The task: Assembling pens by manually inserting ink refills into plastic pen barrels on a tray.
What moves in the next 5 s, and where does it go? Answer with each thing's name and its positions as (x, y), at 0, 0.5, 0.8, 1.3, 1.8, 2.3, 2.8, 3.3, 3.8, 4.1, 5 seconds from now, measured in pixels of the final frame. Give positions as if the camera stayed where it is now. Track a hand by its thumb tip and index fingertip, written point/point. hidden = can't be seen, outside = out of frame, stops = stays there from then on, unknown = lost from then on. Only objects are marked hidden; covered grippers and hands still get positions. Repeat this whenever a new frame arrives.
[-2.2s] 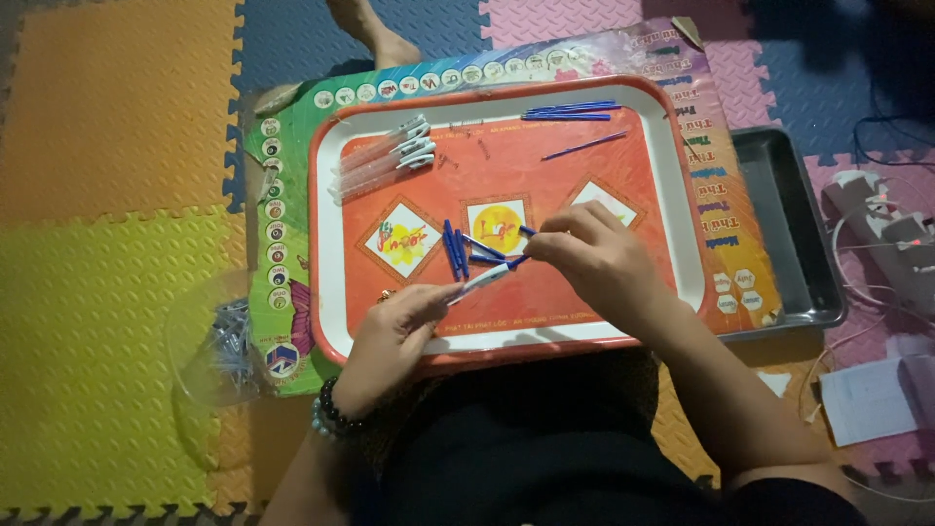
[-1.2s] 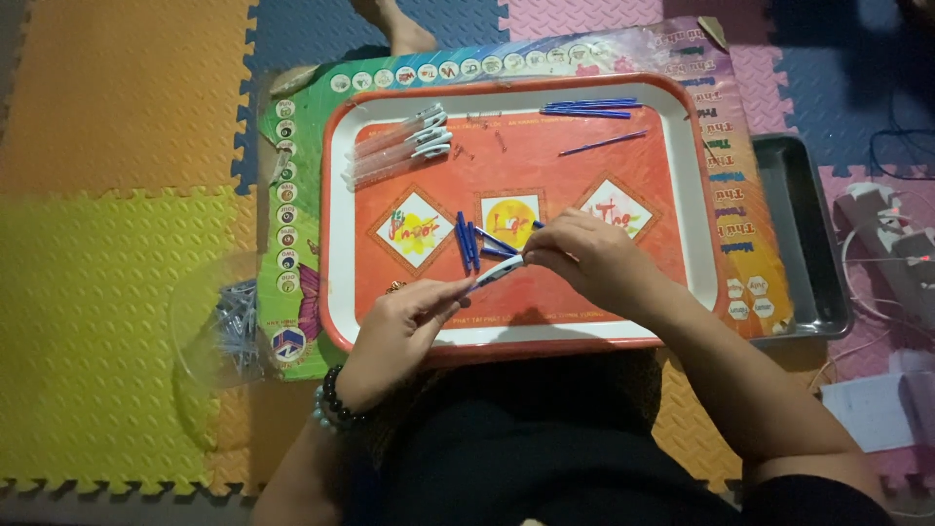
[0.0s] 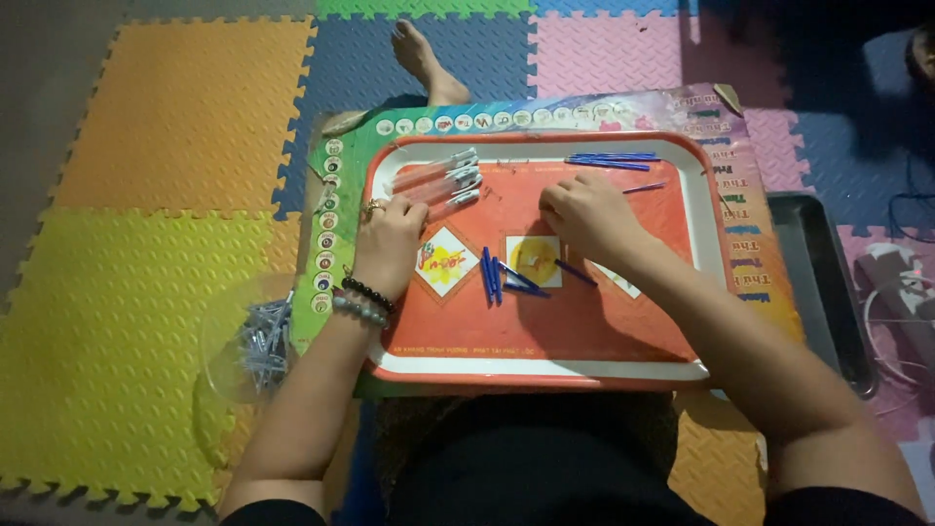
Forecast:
clear pen barrel with white clip: (438, 209) (500, 255) (501, 267) (503, 274) (498, 274) (496, 268) (498, 274) (506, 287) (493, 273) (502, 284) (509, 291)
thin blue ink refill: (631, 190) (631, 190) (631, 190) (631, 190) (631, 190) (602, 206) (570, 237) (584, 234) hidden hidden hidden
left hand: (420, 225)/(420, 219) (485, 288)/(492, 266) (484, 297)/(492, 274) (472, 301)/(491, 282) (474, 299)/(484, 282) (481, 297)/(485, 273) (482, 298)/(487, 276) (488, 309)/(498, 292) (484, 306)/(488, 284) (483, 308)/(491, 289) (490, 316)/(498, 299)
right hand: (544, 212)/(543, 200) (537, 242)/(524, 229) (542, 242)/(531, 234) (546, 251)/(548, 249) (609, 187)/(605, 186) (617, 203)/(616, 202) (602, 222)/(601, 221) (592, 219)/(580, 227) (582, 280)/(584, 271) (578, 276)/(562, 240) (581, 257)/(571, 233)

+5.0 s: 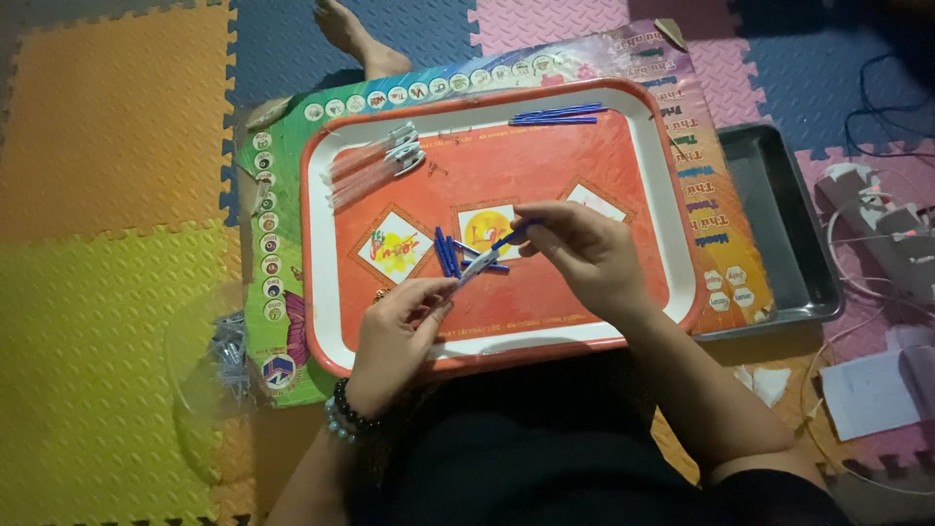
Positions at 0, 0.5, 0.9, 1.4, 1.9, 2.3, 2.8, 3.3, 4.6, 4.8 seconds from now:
clear pen barrel with white clip: (467, 273) (467, 272) (470, 274) (465, 274) (217, 326) hidden hidden hidden hidden hidden
clear pen barrel with white clip: hidden hidden hidden hidden hidden (374, 167) (383, 175) (457, 223) (420, 235) (427, 234)
left hand: (451, 301)/(457, 282) (450, 303)/(457, 284) (441, 302)/(455, 287) (439, 308)/(450, 294) (206, 356)/(202, 357) (342, 201)/(347, 175) (373, 224)/(385, 196) (425, 250)/(436, 233) (434, 278)/(424, 248) (423, 269)/(419, 246)
right hand: (532, 229)/(518, 205) (519, 242)/(514, 215) (530, 238)/(523, 233) (509, 243)/(504, 242) (454, 152)/(459, 148) (446, 171)/(450, 171) (520, 183)/(522, 181) (512, 190)/(516, 190) (570, 126)/(579, 119) (570, 138)/(579, 131)

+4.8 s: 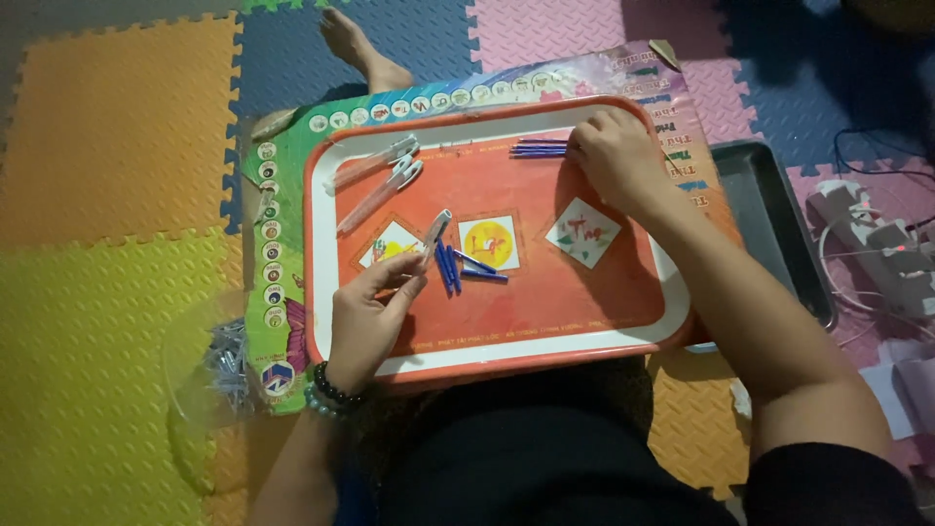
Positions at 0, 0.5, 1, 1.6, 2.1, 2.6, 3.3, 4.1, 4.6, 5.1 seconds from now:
clear pen barrel with white clip: (430, 241) (436, 246) (445, 258) (431, 266) (418, 260) (404, 259) (422, 268) (443, 281) (447, 283) (451, 274)
thin blue ink refill: (552, 156) (500, 211) (490, 211) hidden hidden hidden hidden hidden hidden hidden
blue pen plunger: (475, 262) (475, 262) (475, 262) (475, 262) (475, 262) (463, 264) (447, 251) (463, 256) (478, 235) (485, 233)
left hand: (425, 276)/(421, 252) (426, 274)/(427, 250) (433, 286)/(435, 264) (432, 298)/(431, 275) (411, 293)/(408, 273) (397, 292)/(396, 271) (415, 298)/(418, 279) (428, 305)/(430, 285) (436, 308)/(437, 287) (444, 305)/(441, 283)
right hand: (569, 150)/(578, 143) (524, 200)/(525, 197) (503, 195)/(493, 203) (441, 259)/(402, 227) (497, 248)/(497, 238) (477, 268)/(479, 253) (470, 251)/(454, 242) (475, 248)/(467, 242) (476, 247)/(471, 205) (497, 224)/(493, 195)

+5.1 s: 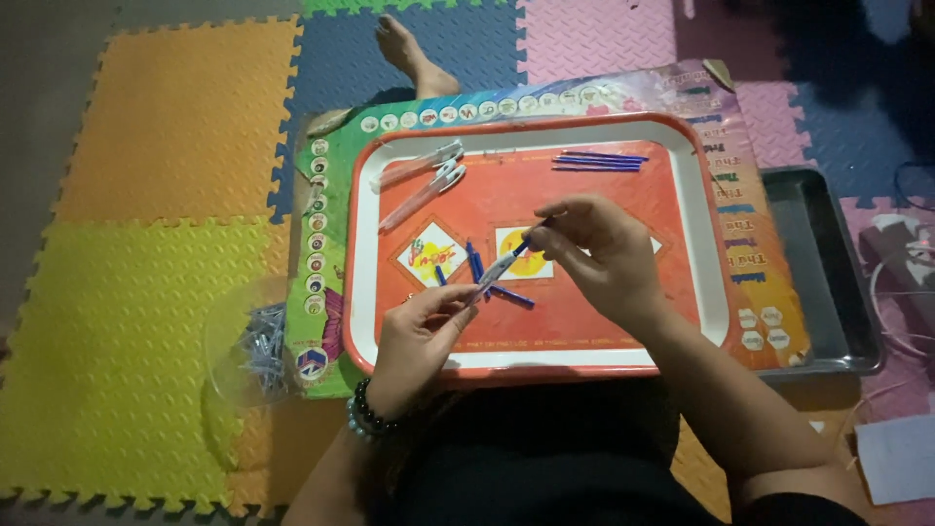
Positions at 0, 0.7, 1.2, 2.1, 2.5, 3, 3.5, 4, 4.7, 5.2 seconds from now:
clear pen barrel with white clip: (488, 278) (507, 259) (510, 238) (501, 274) (361, 231) (327, 218) (236, 296) hidden hidden hidden
clear pen barrel with white clip: hidden hidden hidden hidden hidden hidden hidden (431, 182) (420, 192) (432, 240)
blue pen plunger: (532, 238) (554, 228) (554, 223) (547, 266) (374, 192) (285, 154) (229, 264) hidden hidden hidden
blue pen plunger: (511, 297) (511, 297) (511, 297) (511, 297) (511, 297) (511, 297) (506, 283) (540, 284) (565, 280) (565, 280)
left hand: (478, 307)/(477, 285) (483, 287)/(487, 270) (490, 257)/(497, 240) (475, 294)/(479, 271) (360, 273)/(352, 243) (339, 233)/(325, 218) (248, 322)/(228, 311) (427, 209)/(433, 191) (409, 227)/(412, 198) (421, 271)/(427, 245)
right hand: (539, 232)/(538, 203) (564, 214)/(557, 201) (563, 221)/(558, 211) (552, 273)/(538, 254) (536, 295)/(528, 276) (551, 300)/(540, 279) (521, 291)/(514, 274) (556, 294)/(554, 282) (556, 174)/(559, 168) (517, 172)/(516, 165)

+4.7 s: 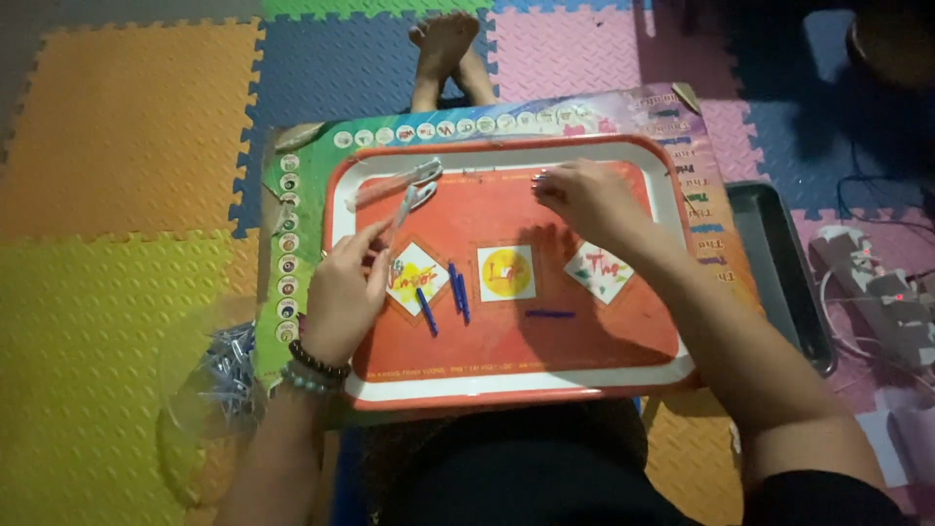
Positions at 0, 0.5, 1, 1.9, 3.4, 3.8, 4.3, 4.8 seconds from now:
clear pen barrel with white clip: (399, 218) (413, 269) (454, 277) (438, 299) (487, 345) (471, 327) (479, 328) (486, 330)
thin blue ink refill: hidden hidden hidden (577, 186) (555, 303) hidden hidden hidden
blue pen plunger: (549, 314) (549, 314) (549, 314) (549, 314) (549, 314) (549, 314) (541, 282) (536, 286)
small metal spring: hidden (490, 196) (487, 240) hidden hidden hidden hidden hidden
left hand: (388, 254)/(390, 224) (402, 302)/(408, 273) (439, 306)/(449, 277) (434, 326)/(445, 293) (465, 367)/(483, 345) (463, 355)/(470, 329) (467, 353)/(476, 330) (469, 352)/(480, 332)
right hand: (536, 196)/(539, 190) (495, 193)/(495, 186) (493, 233)/(492, 230) (612, 174)/(608, 165) (606, 270)/(584, 274) (557, 288)/(551, 284) (550, 296)/(535, 272) (531, 295)/(546, 258)

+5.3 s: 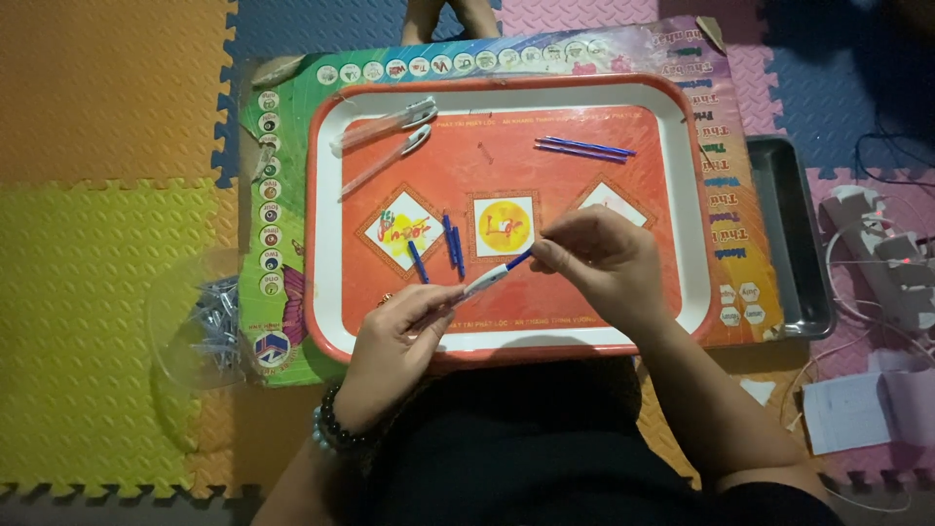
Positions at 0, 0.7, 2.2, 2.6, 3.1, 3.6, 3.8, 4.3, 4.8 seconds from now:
clear pen barrel with white clip: (472, 289) (471, 290) (220, 268) hidden hidden hidden hidden hidden hidden
clear pen barrel with white clip: (387, 162) (387, 162) (387, 162) (387, 162) (437, 198) (461, 240) (461, 245) (470, 264) (444, 268)
blue pen plunger: (522, 257) (526, 263) (244, 231) hidden hidden hidden hidden hidden hidden
small metal spring: hidden hidden hidden hidden (503, 154) (491, 212) hidden hidden hidden
left hand: (451, 309)/(467, 288) (443, 310)/(461, 291) (214, 305)/(206, 275) (285, 197)/(293, 175) (413, 239)/(426, 219) (416, 274)/(442, 252) (417, 284)/(444, 255) (449, 304)/(466, 269) (434, 302)/(447, 270)
right hand: (532, 245)/(540, 231) (545, 255)/(540, 253) (511, 216)/(510, 212) (469, 218)/(471, 210) (513, 162)/(508, 154) (506, 206)/(499, 210) (501, 221)/(500, 220) (510, 229)/(497, 223) (609, 155)/(602, 136)

